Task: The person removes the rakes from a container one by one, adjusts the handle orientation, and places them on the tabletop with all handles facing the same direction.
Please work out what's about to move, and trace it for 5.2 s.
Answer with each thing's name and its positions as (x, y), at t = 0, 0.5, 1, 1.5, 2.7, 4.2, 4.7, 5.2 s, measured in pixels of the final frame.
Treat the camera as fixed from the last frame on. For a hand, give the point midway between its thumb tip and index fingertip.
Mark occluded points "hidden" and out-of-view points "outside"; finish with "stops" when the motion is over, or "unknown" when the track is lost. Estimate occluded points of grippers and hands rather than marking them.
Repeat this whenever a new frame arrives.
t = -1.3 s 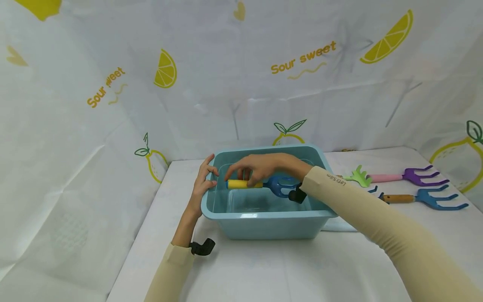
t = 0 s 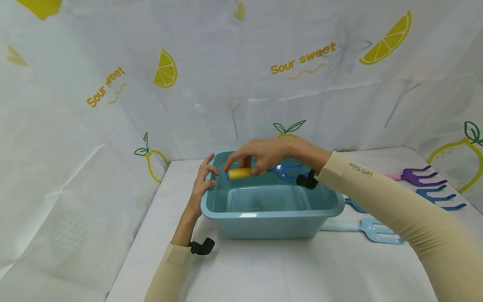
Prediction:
blue rake with yellow handle: (267, 170) (275, 162) (292, 159) (322, 158) (391, 169) (441, 210) (448, 219) (450, 225)
right hand: (243, 174) (249, 165) (267, 161) (295, 158) (362, 168) (413, 208) (418, 217) (421, 221)

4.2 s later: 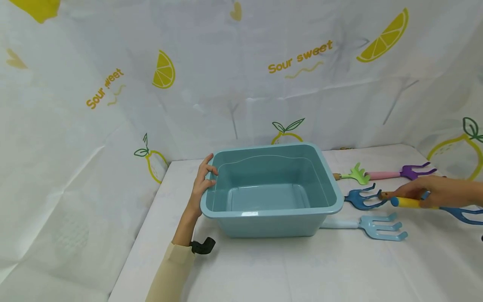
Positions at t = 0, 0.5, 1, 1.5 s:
blue rake with yellow handle: (439, 206) (446, 215) (449, 221) hidden
right hand: (411, 205) (417, 214) (420, 218) unknown

